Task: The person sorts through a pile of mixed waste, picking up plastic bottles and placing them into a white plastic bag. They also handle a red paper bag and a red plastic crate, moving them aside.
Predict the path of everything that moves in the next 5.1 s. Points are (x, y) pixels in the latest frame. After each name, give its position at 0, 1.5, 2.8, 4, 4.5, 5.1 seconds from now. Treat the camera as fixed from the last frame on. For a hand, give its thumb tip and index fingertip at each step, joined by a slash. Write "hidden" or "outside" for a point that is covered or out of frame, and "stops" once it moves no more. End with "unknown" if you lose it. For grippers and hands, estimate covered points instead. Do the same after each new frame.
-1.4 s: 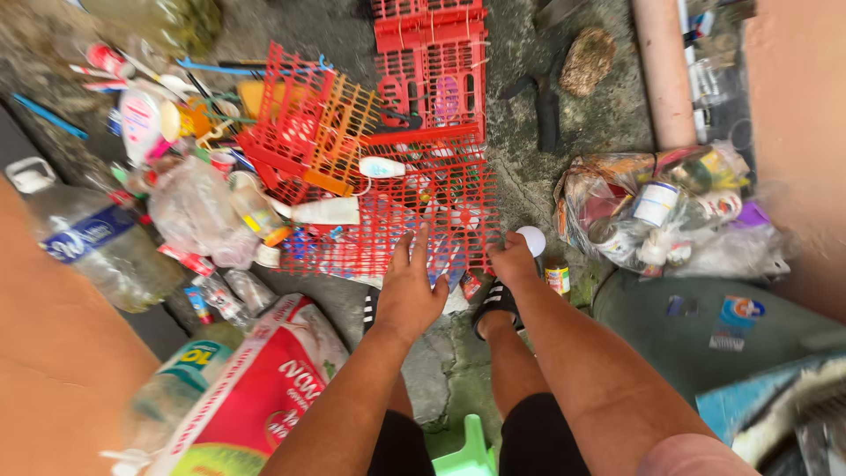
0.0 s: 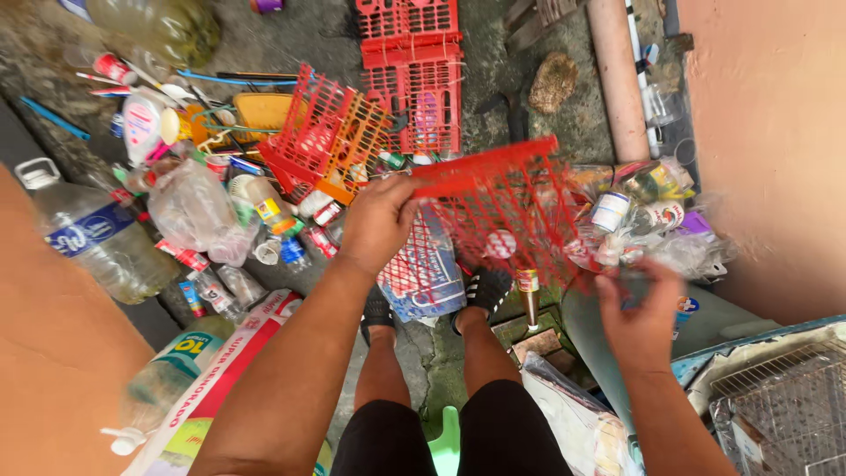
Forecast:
red plastic mesh panel with thick rim: (492, 205) (477, 187) (483, 295) (484, 334) (473, 322) (544, 320)
red plastic mesh panel with thin rib: (502, 231) (531, 342) (536, 293) (578, 321) (567, 310) (603, 331)
left hand: (416, 200)/(420, 185) (380, 283)/(365, 258) (431, 332)/(419, 315) (395, 433)/(450, 370) (397, 426)/(449, 356) (547, 382)/(559, 334)
right hand: (609, 285)/(638, 272) (676, 431)/(669, 423) (613, 347)/(618, 340) (678, 393)/(687, 368) (647, 385)/(651, 358) (746, 440)/(762, 430)

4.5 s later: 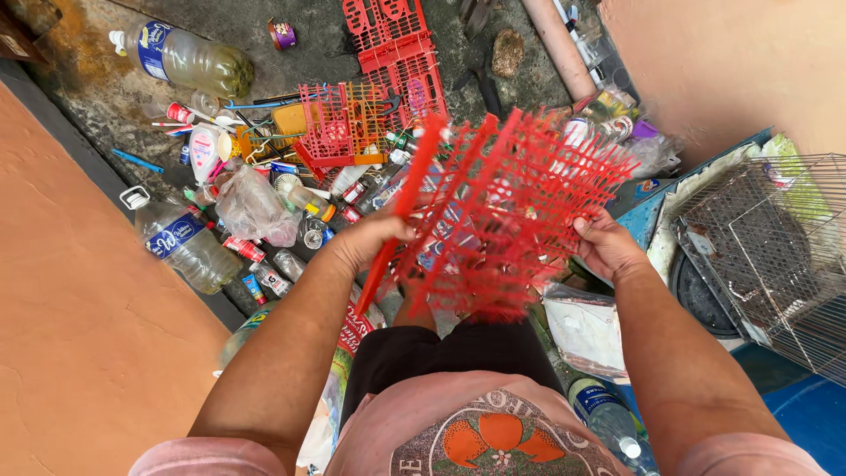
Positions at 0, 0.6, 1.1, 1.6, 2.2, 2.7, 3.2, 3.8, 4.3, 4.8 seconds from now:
red plastic mesh panel with thick rim: (456, 222) (533, 219) (577, 240) (564, 224) (523, 239) (406, 251) (358, 226) (362, 200) (454, 224) (541, 231)
red plastic mesh panel with thin rib: (529, 214) (574, 224) (619, 262) (585, 254) (548, 252) (441, 251) (431, 226) (494, 228) (508, 227) (576, 247)
metal wire cage: (767, 258) (767, 258) (767, 258) (774, 250) (748, 244) stops
left hand: (407, 234)/(432, 203) (491, 197)/(491, 168) (546, 200)/(563, 168) (543, 180)/(556, 152) (487, 205)/(492, 183) (358, 239)/(352, 213) (332, 234)/(332, 192) (329, 220)/(316, 184) (410, 218)/(410, 191) (504, 202)/(511, 173)
right hand: (576, 221)/(576, 205) (642, 233)/(654, 227) (724, 297)/(756, 291) outside (578, 286)/(591, 286) (498, 265)/(496, 258) (486, 230)/(483, 223) (538, 238)/(539, 234) (568, 247)/(572, 238) (649, 278)/(649, 272)

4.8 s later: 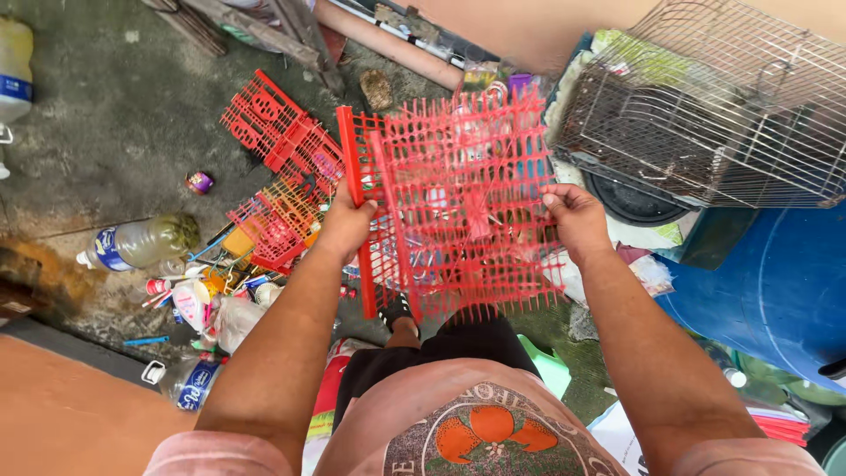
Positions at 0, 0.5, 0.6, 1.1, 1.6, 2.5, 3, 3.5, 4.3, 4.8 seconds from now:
red plastic mesh panel with thick rim: (423, 212) (456, 212) (450, 214) (448, 215) (448, 207) (433, 190) (395, 162) (332, 142) (566, 152) (690, 140)
red plastic mesh panel with thin rib: (469, 209) (498, 213) (506, 207) (494, 209) (491, 196) (491, 193) (498, 126) (436, 115) (613, 178) (704, 166)
metal wire cage: (701, 112) (701, 112) (701, 112) (701, 112) (701, 112) (685, 90) (679, 120) (574, 158) (472, 310) (512, 280)
left hand: (372, 206)/(366, 180) (402, 200)/(400, 170) (402, 200)/(397, 174) (396, 205)/(392, 174) (394, 202)/(389, 177) (358, 172)/(359, 131) (306, 130)/(303, 82) (213, 126)/(195, 75) (583, 48)/(571, 28) (764, 58)/(769, 45)
right hand: (545, 197)/(542, 192) (575, 215)/(574, 210) (580, 216)/(578, 211) (571, 209)/(569, 205) (567, 196)/(566, 191) (645, 92)/(667, 75) (649, 95)/(668, 95) (539, 169)/(548, 154) (460, 314)/(464, 294) (481, 309)/(490, 287)

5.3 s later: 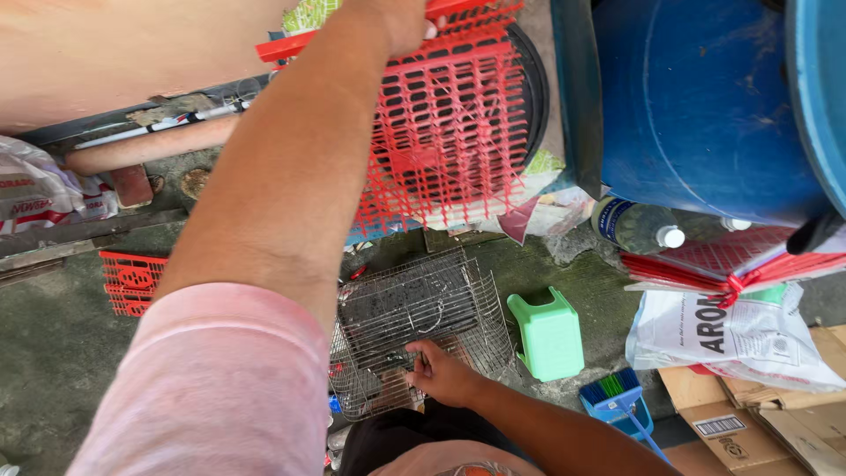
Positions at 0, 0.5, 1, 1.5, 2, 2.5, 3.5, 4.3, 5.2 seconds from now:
red plastic mesh panel with thick rim: (416, 106) (433, 88) (424, 77) (430, 68) (444, 78) stops
red plastic mesh panel with thin rib: (434, 139) (440, 140) (416, 123) (427, 96) (438, 104) (439, 112) (196, 203) stops
metal wire cage: (416, 331) (422, 322) (433, 311) (424, 315) (434, 309) (433, 315) (444, 335) (352, 341) (294, 92)
left hand: (429, 30)/(426, 29) (489, 108)/(489, 37) (447, 216)/(463, 162) (441, 178)/(468, 131) (378, 150)/(323, 127) (379, 143)/(371, 143) (373, 220)/(342, 197) (248, 411)/(223, 348) (187, 171)/(157, 128)
right hand: (408, 381)/(407, 350) (410, 374)/(410, 344) (416, 357)/(418, 328) (413, 360)/(416, 333) (417, 355)/(420, 327) (423, 359)/(427, 334) (445, 368)/(445, 351) (332, 313)/(348, 305) (262, 32)/(275, 5)

